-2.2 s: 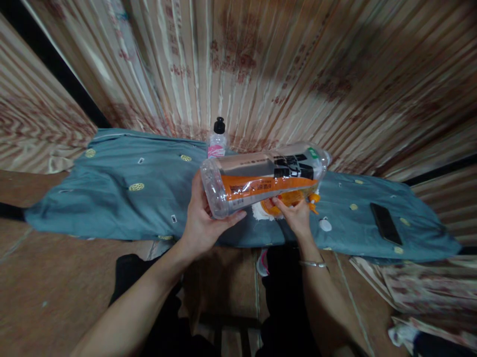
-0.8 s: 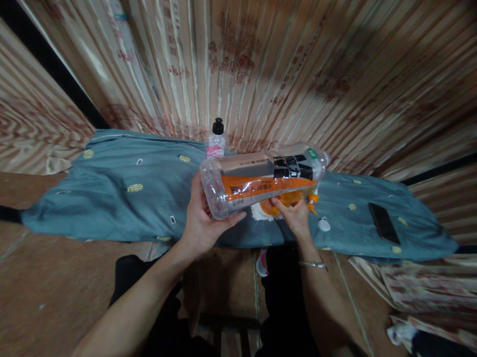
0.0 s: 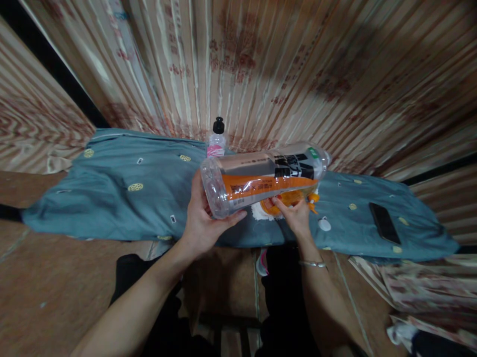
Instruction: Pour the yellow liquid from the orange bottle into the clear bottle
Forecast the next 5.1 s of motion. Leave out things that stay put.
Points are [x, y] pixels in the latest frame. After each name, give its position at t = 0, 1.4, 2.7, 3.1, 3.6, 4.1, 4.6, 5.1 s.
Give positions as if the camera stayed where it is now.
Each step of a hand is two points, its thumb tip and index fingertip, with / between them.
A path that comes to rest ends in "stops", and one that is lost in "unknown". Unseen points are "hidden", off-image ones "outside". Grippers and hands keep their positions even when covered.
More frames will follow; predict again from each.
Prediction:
left hand: [249, 214]/[220, 172] [249, 214]/[224, 176] [249, 213]/[220, 172] [249, 214]/[226, 183] [248, 213]/[222, 172] unknown

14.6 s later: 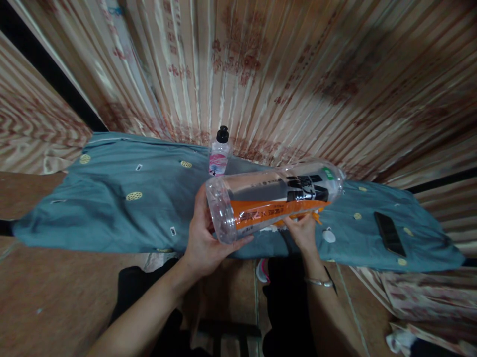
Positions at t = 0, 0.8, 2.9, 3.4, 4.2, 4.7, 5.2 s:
large clear plastic bottle with orange and black label: [272, 198] [272, 198] [263, 199] stops
left hand: [256, 237]/[228, 192] [257, 237]/[228, 192] [249, 233]/[217, 190] [248, 232]/[216, 189] [248, 233]/[221, 199] [250, 235]/[216, 187] [253, 237]/[219, 189]

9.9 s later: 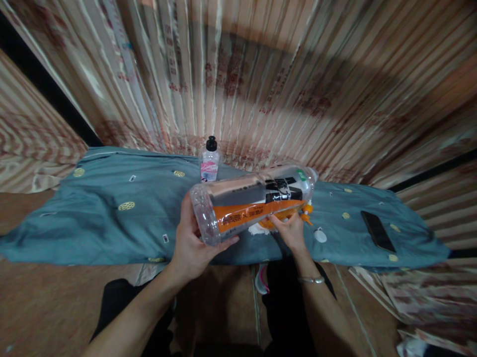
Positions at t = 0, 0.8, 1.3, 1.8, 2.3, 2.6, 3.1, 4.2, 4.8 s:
left hand: [239, 236]/[208, 191] [240, 236]/[208, 193] [240, 236]/[210, 194] [239, 237]/[209, 193] [240, 237]/[213, 201] [240, 238]/[214, 205] [240, 236]/[214, 203] [239, 237]/[214, 203] [240, 237]/[215, 207]

